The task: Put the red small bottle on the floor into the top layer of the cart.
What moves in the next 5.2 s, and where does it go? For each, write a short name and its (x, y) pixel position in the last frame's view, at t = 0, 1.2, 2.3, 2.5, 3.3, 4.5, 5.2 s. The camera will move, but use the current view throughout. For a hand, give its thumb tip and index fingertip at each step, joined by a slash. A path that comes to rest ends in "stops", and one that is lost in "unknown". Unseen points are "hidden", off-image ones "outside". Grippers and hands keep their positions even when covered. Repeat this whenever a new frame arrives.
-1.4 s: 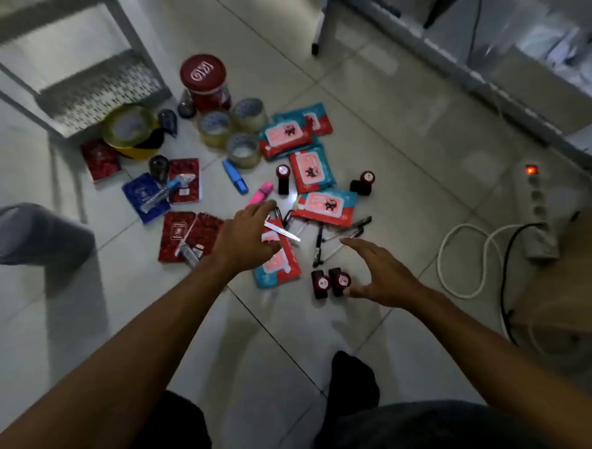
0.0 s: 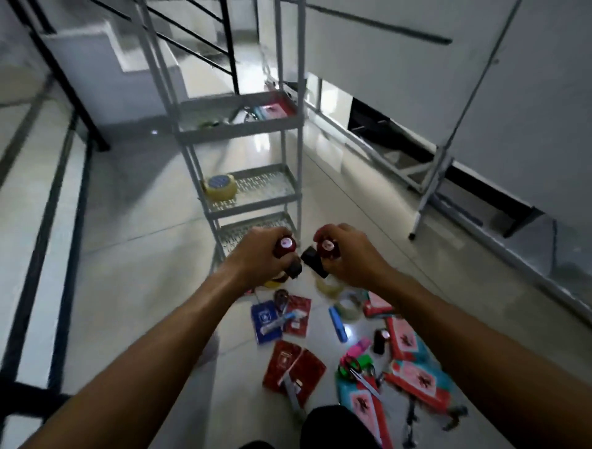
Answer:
red and black bottle-shaped stamp: (289, 255) outside outside outside outside stops
red and black bottle-shaped stamp: (321, 254) outside outside stops
left hand: (293, 254)/(291, 247) outside outside outside outside (423, 341)/(421, 310) (381, 342)/(386, 327)
right hand: (324, 262)/(318, 241) outside outside outside outside (458, 357)/(465, 326) (460, 366)/(454, 356)

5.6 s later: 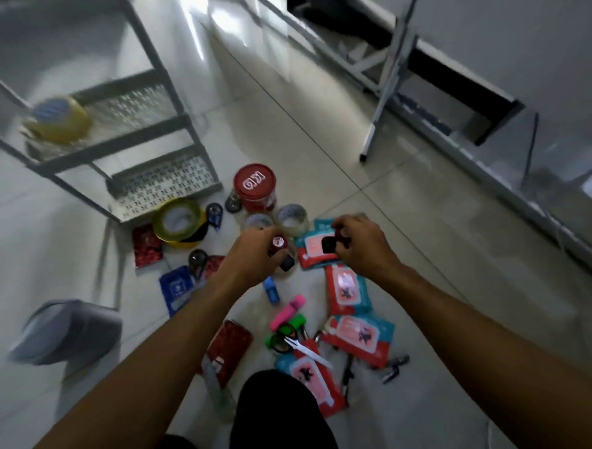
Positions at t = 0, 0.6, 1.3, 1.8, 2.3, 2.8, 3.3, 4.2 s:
red and black bottle-shaped stamp: (281, 250) outside hidden hidden hidden hidden hidden hidden
red and black bottle-shaped stamp: (335, 243) outside hidden hidden hidden outside outside outside
left hand: (283, 252)/(282, 239) outside unknown
right hand: (337, 246)/(335, 227) outside unknown

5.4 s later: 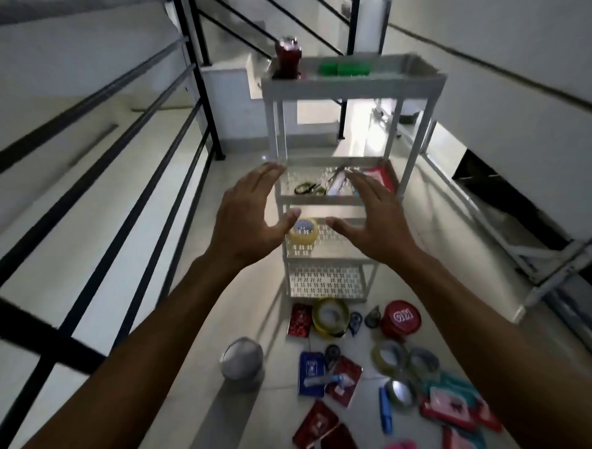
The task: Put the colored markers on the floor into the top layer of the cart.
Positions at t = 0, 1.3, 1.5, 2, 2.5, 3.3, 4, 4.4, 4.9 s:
green highlighter: hidden outside outside outside outside (345, 388) (362, 122) (354, 41) (355, 64)
pink highlighter: hidden outside outside (388, 442) (380, 406) (364, 375) (390, 155) (394, 17) (365, 63)
blue highlighter: hidden (385, 409) (385, 409) (385, 409) (383, 392) (386, 296) (391, 139) (399, 5) (361, 56)
left hand: (297, 209)/(281, 164) (329, 445)/(325, 413) (328, 440)/(324, 415) (363, 448)/(364, 428) outside/(378, 448) (324, 390)/(332, 377) (326, 125)/(335, 107) (333, 43)/(342, 21) (333, 59)/(338, 53)
right hand: (328, 218)/(350, 173) (377, 442)/(384, 404) outside/(386, 421) outside/(391, 434) (381, 413)/(384, 394) (367, 393)/(371, 380) (389, 169)/(395, 145) (396, 36)/(404, 21) (371, 73)/(368, 60)

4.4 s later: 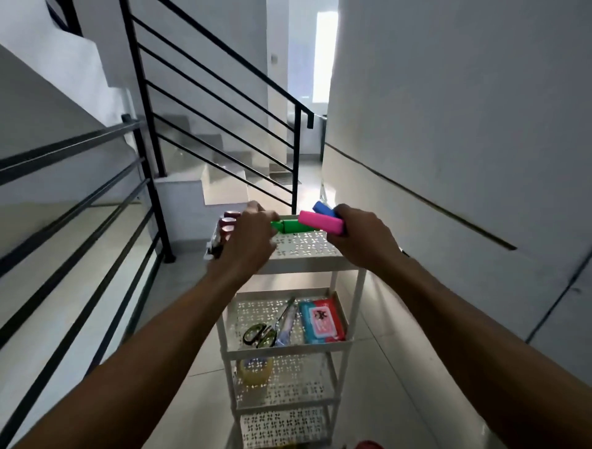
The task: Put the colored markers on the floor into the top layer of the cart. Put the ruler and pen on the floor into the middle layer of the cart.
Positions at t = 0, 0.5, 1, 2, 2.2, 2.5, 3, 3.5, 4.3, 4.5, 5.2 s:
pink highlighter: (321, 222) (302, 238) (289, 239) (292, 245) stops
blue highlighter: (324, 210) (298, 231) (294, 233) (287, 238) stops
left hand: (271, 234)/(278, 215) (274, 230)/(279, 222) (281, 247)/(283, 234) (299, 245)/(293, 223) (300, 268)/(289, 235) (302, 339)/(288, 289) outside outside outside outside outside
right hand: (325, 233)/(330, 221) (309, 245)/(305, 232) (291, 246)/(292, 229) (304, 249)/(310, 230) (303, 273)/(314, 239) (309, 341)/(329, 285) outside outside outside outside outside

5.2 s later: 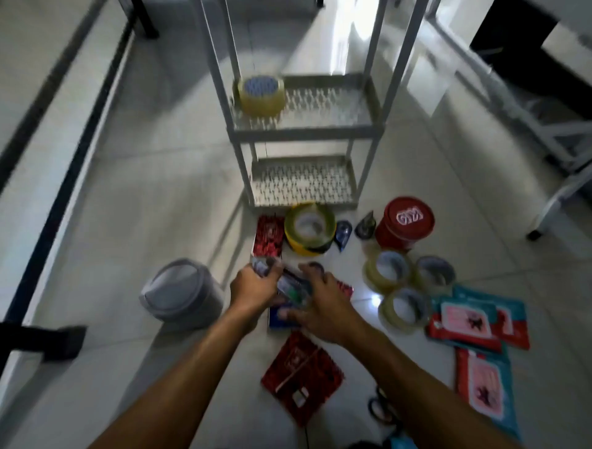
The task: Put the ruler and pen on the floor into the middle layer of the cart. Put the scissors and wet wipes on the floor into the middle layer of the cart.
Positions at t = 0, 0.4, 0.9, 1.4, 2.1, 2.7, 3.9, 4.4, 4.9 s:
green cutter in clear wrapper: (282, 280) (295, 203) outside outside outside outside stops
blue cutter in clear wrapper: (292, 290) (292, 219) outside outside outside outside stops
black-handled scissors: (384, 409) (384, 409) (384, 409) (384, 409) (384, 409) (384, 409) (384, 409) (399, 413) (392, 412)
left hand: (281, 262)/(274, 271) (275, 192)/(284, 212) outside outside outside outside (402, 415)/(409, 375) (396, 432)/(408, 406) (395, 414)/(406, 402)
right hand: (280, 309)/(300, 263) (293, 236)/(294, 192) outside outside outside outside (473, 445)/(504, 403) outside outside/(497, 426)

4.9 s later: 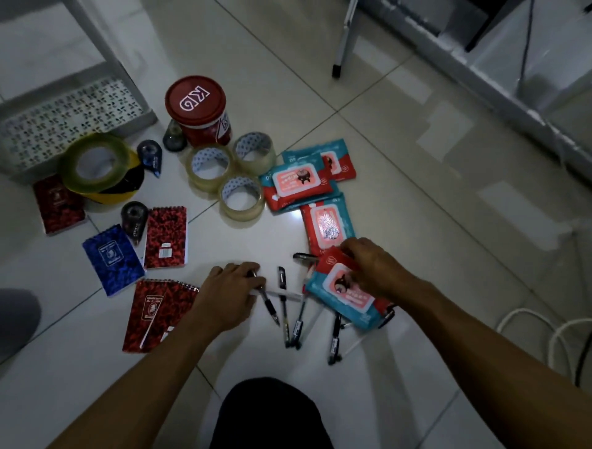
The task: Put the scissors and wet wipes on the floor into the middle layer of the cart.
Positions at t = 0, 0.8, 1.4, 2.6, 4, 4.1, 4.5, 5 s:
black-handled scissors: (265, 291) (243, 283) (243, 283) (243, 283) hidden hidden hidden hidden
red and teal wet wipes pack: (350, 290) (365, 278) (362, 277) outside outside outside outside hidden
red and teal wet wipes pack: (327, 224) (325, 224) (326, 228) (29, 109) outside outside hidden hidden
red and teal wet wipes pack: (332, 288) (332, 288) (332, 288) outside hidden hidden hidden hidden
left hand: (256, 293)/(267, 277) (333, 224)/(306, 224) (331, 229)/(313, 229) outside unknown
right hand: (346, 276)/(338, 249) (347, 289)/(351, 249) (340, 282)/(353, 248) outside unknown

